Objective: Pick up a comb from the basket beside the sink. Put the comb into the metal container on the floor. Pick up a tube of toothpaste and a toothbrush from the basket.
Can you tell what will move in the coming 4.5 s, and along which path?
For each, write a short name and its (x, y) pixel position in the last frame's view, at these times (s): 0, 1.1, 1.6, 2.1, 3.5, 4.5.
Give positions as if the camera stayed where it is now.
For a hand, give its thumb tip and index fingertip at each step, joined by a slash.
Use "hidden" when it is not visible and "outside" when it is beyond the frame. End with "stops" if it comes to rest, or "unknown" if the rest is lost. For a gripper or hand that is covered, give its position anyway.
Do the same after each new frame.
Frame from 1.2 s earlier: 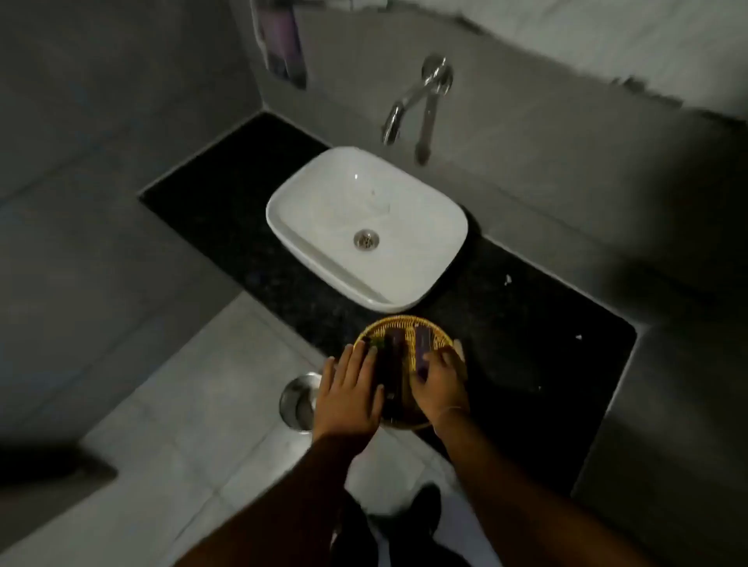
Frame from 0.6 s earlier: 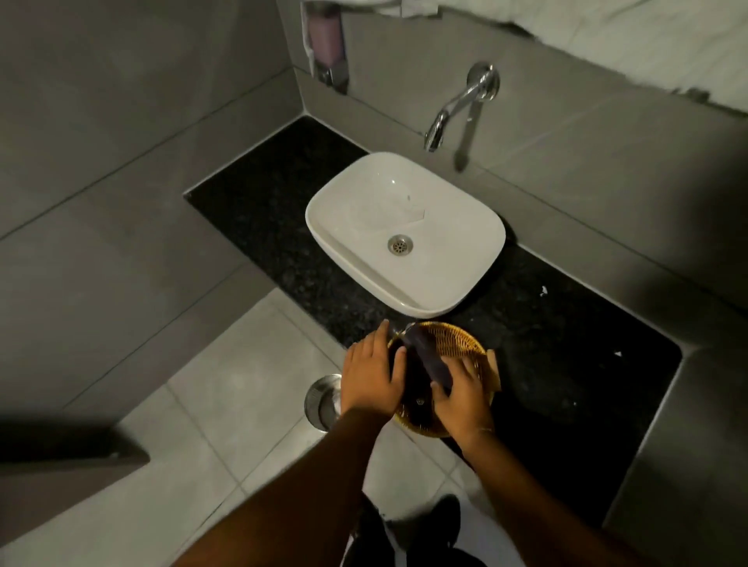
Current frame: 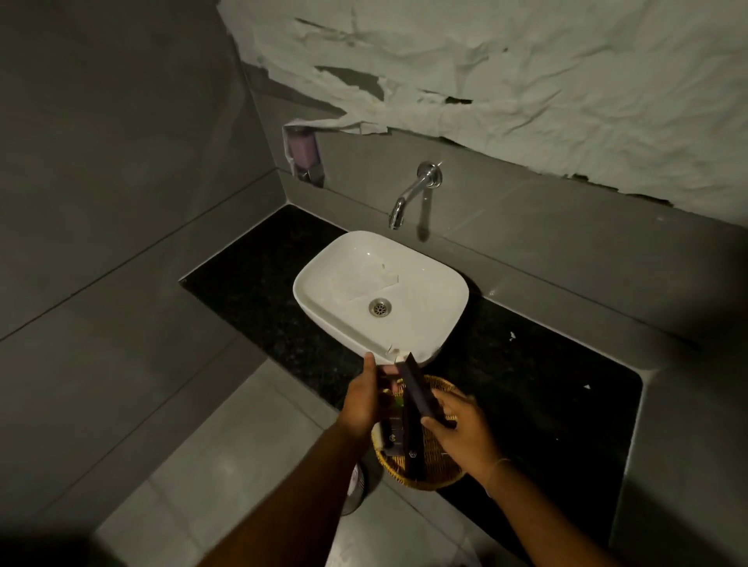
long dark cardboard box: (418, 389) (451, 392) (448, 396) (346, 432) hidden hidden
white toothbrush: hidden hidden hidden (442, 412) hidden (434, 439)
small toothpaste tube: hidden hidden hidden hidden (447, 448) (458, 394)
left hand: (375, 354)/(403, 378) (448, 399)/(440, 369) (454, 403)/(434, 366) (332, 465)/(329, 443) (442, 436)/(450, 409) (433, 435)/(439, 452)
right hand: (423, 424)/(426, 395) (459, 384)/(453, 386) (455, 392)/(451, 413) (468, 405)/(464, 430) (445, 429)/(459, 454) (461, 403)/(459, 411)

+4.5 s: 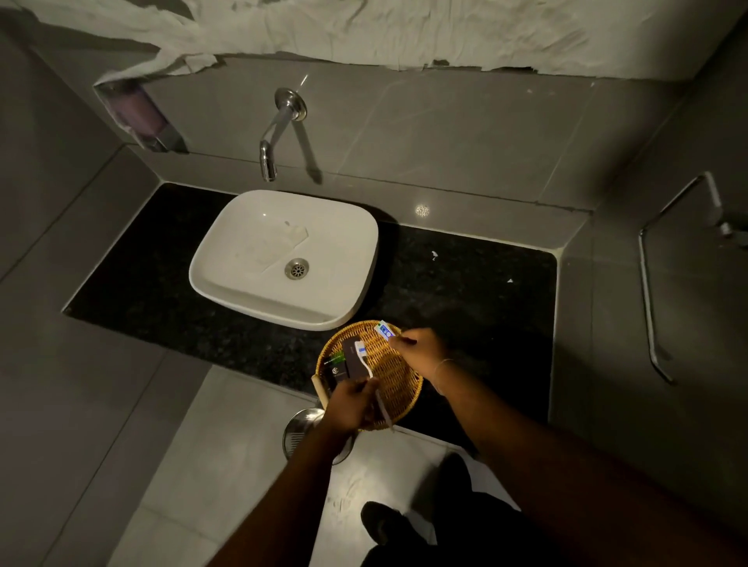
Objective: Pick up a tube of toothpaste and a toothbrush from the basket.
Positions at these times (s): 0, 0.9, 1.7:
white toothbrush: (374, 385) (384, 373) (379, 371)
small toothpaste tube: (387, 333) (405, 370) (390, 367)
left hand: (372, 381)/(381, 395) (378, 367)/(378, 373) (370, 360)/(373, 359)
right hand: (391, 341)/(392, 348) (405, 369)/(410, 376) (404, 366)/(412, 375)

